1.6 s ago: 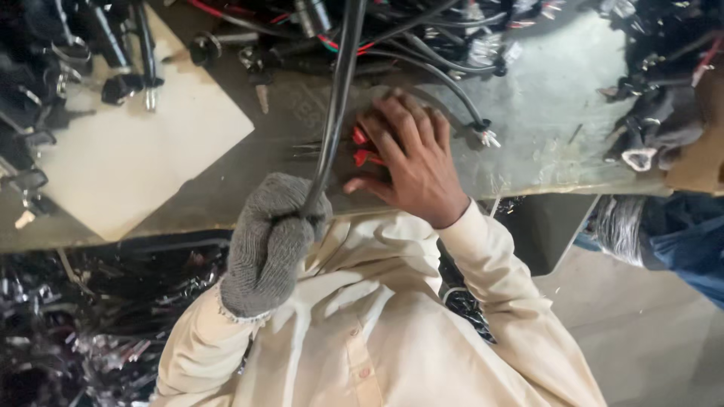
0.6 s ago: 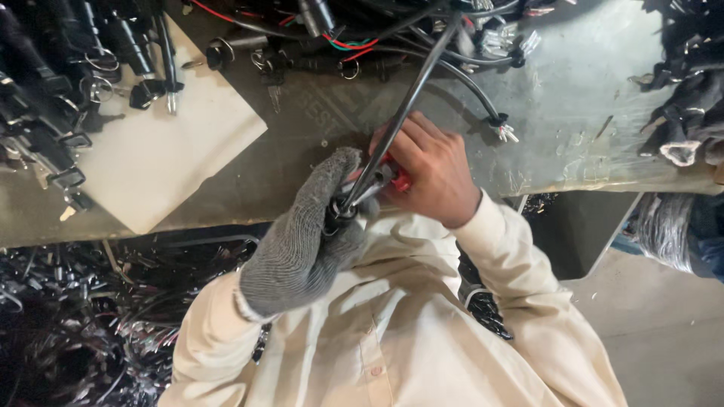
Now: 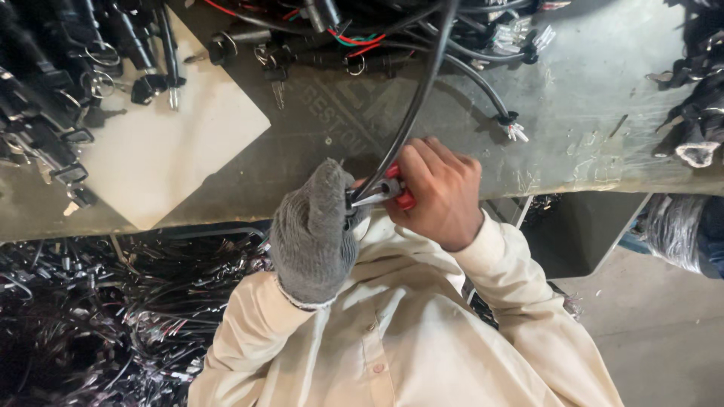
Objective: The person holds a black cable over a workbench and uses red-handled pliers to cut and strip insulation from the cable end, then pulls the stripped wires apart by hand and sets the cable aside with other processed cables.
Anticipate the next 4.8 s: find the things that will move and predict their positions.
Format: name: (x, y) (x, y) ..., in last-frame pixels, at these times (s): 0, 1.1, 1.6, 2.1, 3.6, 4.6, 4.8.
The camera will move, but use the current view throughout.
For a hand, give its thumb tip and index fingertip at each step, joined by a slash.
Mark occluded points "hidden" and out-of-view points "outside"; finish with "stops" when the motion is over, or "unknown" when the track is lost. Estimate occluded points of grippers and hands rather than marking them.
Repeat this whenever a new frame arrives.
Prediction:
red-handled pliers: (394, 189) (396, 145) (404, 98) stops
black cable with ignition switch: (421, 96) (442, 74) hidden hidden hidden hidden hidden
black cable with ignition switch: hidden hidden hidden (382, 43) (466, 215) (260, 105) (271, 96)
left hand: (344, 195)/(338, 160) (372, 154)/(368, 101) (210, 82)/(138, 29) (328, 133)/(300, 87) (455, 283)/(446, 247) (361, 158)/(323, 114) (370, 159)/(343, 118)
right hand: (388, 189)/(408, 171) (392, 157)/(393, 128) outside (430, 40)/outside (721, 191)/(599, 235) (377, 154)/(368, 127) (376, 155)/(366, 128)

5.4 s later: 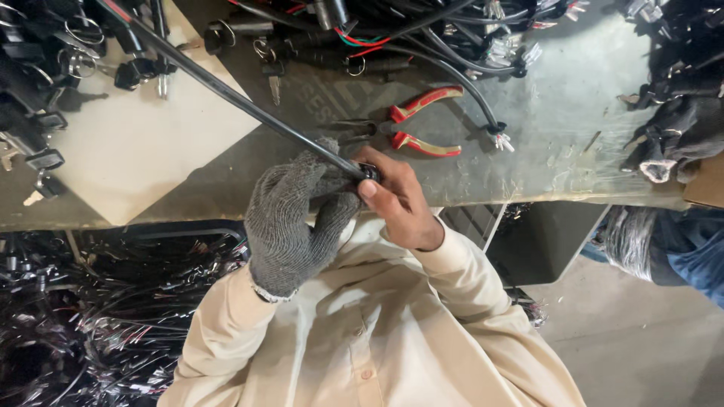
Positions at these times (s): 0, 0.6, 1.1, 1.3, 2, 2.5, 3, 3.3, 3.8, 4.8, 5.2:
red-handled pliers: (396, 128) (396, 128) (396, 128) (396, 128) (396, 128) (396, 128) (396, 128) (396, 128) (426, 147) (356, 191) (368, 202)
black cable with ignition switch: (243, 104) (231, 145) (275, 140) (343, 86) (421, 163) (416, 155) (400, 129) (390, 102) (371, 94) (390, 100) (388, 100)
left hand: (348, 196)/(343, 167) (355, 208)/(356, 168) (358, 236)/(361, 221) (372, 194)/(375, 157) (339, 198)/(336, 153) (345, 192)/(331, 160) (331, 187)/(319, 149) (306, 208)/(320, 179) (326, 213)/(310, 167) (334, 224)/(315, 146) (340, 223)/(322, 156)
right hand: (367, 184)/(354, 180) (365, 198)/(358, 201) (358, 245)/(327, 205) (376, 204)/(390, 151) (369, 184)/(362, 160) (369, 181)/(371, 172) (362, 175)/(351, 165) (327, 193)/(340, 156) (394, 159)/(426, 109) (345, 198)/(350, 169) (347, 205)/(372, 181)

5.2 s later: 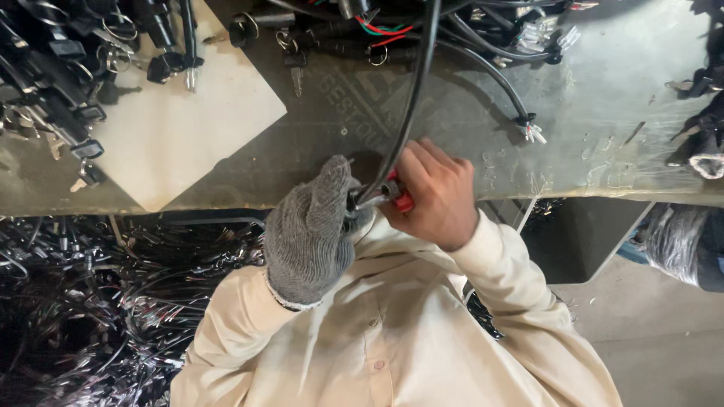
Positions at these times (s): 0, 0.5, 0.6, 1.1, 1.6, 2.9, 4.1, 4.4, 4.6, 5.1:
red-handled pliers: (395, 191) (390, 190) (387, 188) (383, 180) (406, 128) stops
black cable with ignition switch: hidden hidden hidden hidden hidden (302, 152) (253, 146) (249, 189) (240, 158) (235, 167)
left hand: (366, 212)/(349, 143) (353, 208)/(352, 146) (354, 220)/(359, 160) (325, 191)/(328, 140) unknown
right hand: (374, 193)/(399, 170) (371, 191)/(391, 170) (360, 180)/(385, 165) (374, 185)/(380, 154) (434, 37)/outside (366, 209)/(388, 207) (388, 183)/(385, 140) (386, 184)/(385, 143) (396, 180)/(384, 151) (379, 190)/(378, 152)

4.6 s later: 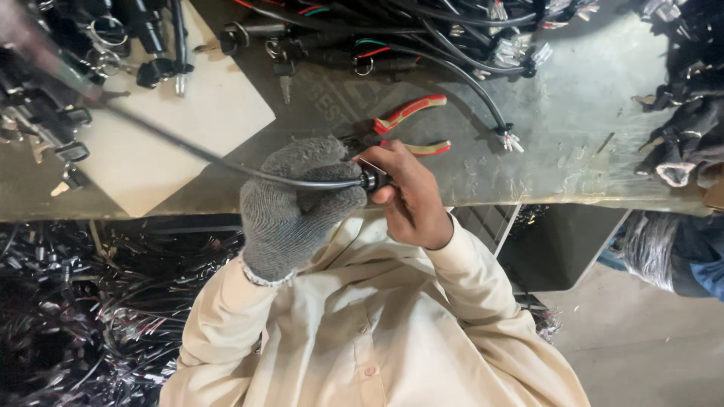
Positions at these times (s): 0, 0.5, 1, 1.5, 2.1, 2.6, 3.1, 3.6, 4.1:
red-handled pliers: (385, 133) (385, 133) (385, 133) (385, 133) (385, 133) (457, 136) (384, 175) (370, 181) (373, 188)
black cable with ignition switch: (221, 162) (215, 170) (243, 113) (298, 196) (281, 76) (385, 75) (438, 85) (387, 72) (402, 73)
left hand: (357, 192)/(344, 167) (354, 194)/(348, 172) (353, 191)/(342, 159) (366, 237)/(372, 208) (337, 174)/(343, 139) (349, 197)/(351, 170) (362, 215)/(351, 141) (337, 191)/(322, 140) (317, 188)/(315, 151)
right hand: (376, 185)/(364, 157) (359, 195)/(358, 158) (361, 189)/(348, 168) (355, 230)/(339, 221) (353, 207)/(365, 142) (432, 150)/(431, 127) (353, 172)/(387, 155) (363, 193)/(369, 156) (370, 196)/(379, 175)

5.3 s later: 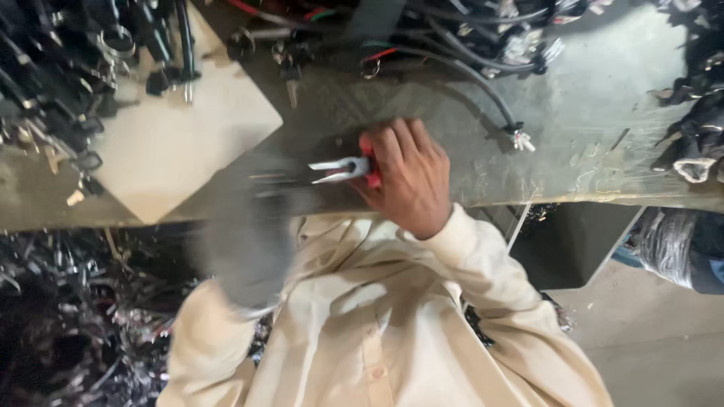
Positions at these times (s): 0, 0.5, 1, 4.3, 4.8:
red-handled pliers: (365, 166) (429, 139) stops
bunch of black cables with white connectors: (407, 32) (407, 32) (383, 9) outside outside
pile of black ignition switches with keys: (74, 62) (74, 62) (74, 62) (74, 62) outside
left hand: (278, 175)/(209, 96) (283, 100)/(206, 9) (319, 150)/(299, 100) (376, 95)/(405, 39) (193, 39)/outside

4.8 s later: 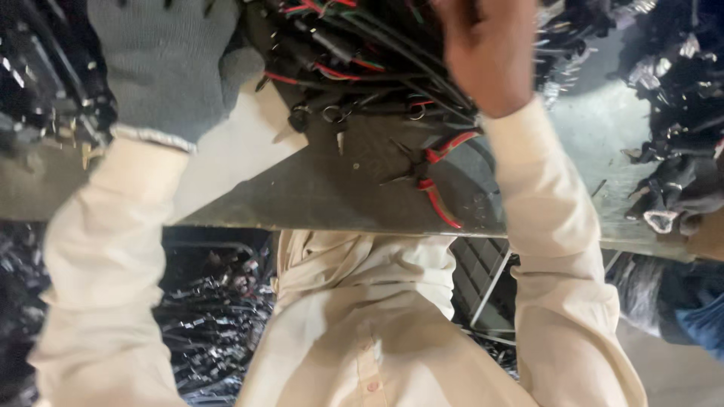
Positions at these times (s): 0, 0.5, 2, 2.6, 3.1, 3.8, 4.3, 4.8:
black cable with ignition switch: hidden hidden (341, 225) (484, 299) (347, 120) (230, 217) (320, 110) (321, 186)
bunch of black cables with white connectors: (407, 54) (428, 75) stops
pile of black ignition switches with keys: (57, 62) (42, 59) (76, 92) (76, 92) (76, 92) (76, 92) (76, 92) hidden
left hand: (236, 70)/(215, 12) (190, 73)/(142, 11) (340, 216)/(317, 192) (459, 305)/(464, 292) (349, 193)/(366, 169) (378, 219)/(358, 195) (365, 212)/(350, 169) (383, 260)/(390, 235)

